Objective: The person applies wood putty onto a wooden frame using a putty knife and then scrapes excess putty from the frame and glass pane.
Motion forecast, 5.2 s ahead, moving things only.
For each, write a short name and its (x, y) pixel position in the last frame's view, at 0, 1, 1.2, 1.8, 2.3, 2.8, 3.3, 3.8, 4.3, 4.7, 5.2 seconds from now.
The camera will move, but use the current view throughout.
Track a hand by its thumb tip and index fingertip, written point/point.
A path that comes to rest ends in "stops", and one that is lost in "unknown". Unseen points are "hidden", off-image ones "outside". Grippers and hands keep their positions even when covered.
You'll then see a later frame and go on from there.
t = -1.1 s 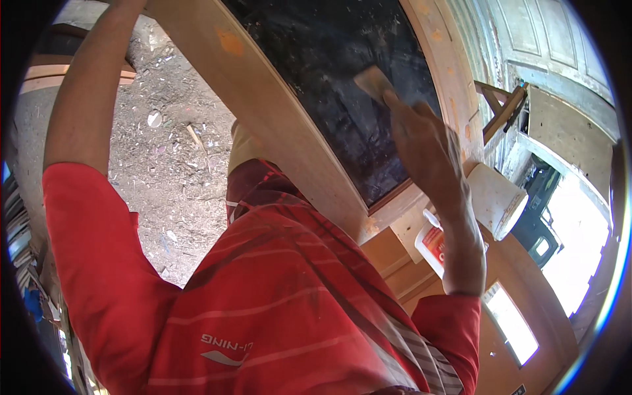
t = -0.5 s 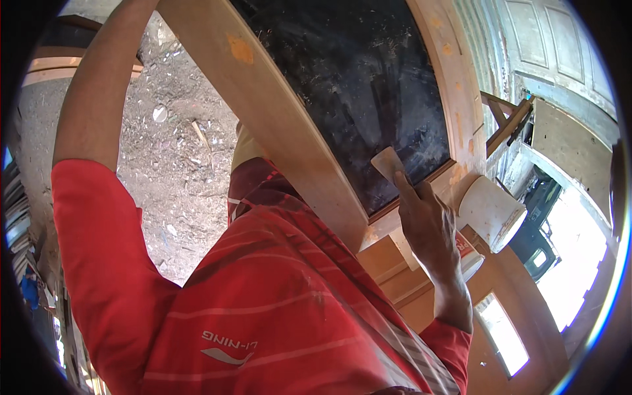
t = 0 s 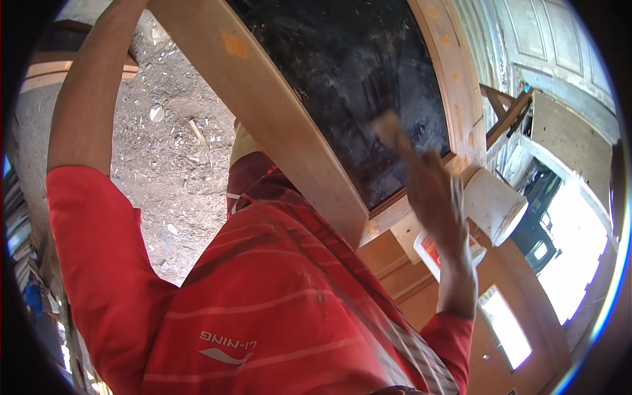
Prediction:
metal putty knife with dark handle: (397, 138) (338, 78) (316, 75) (345, 21) outside (413, 10) (442, 66) (363, 50) (378, 71) (379, 11) (374, 1)
right hand: (409, 163)/(400, 138) (362, 115)/(347, 79) (341, 116)/(328, 81) (363, 51)/(354, 24) (388, 5)/outside (418, 53)/(435, 18) (407, 79)/(441, 54) (355, 81)/(367, 59) (374, 97)/(386, 72) (381, 41)/(387, 22) (381, 31)/(383, 11)

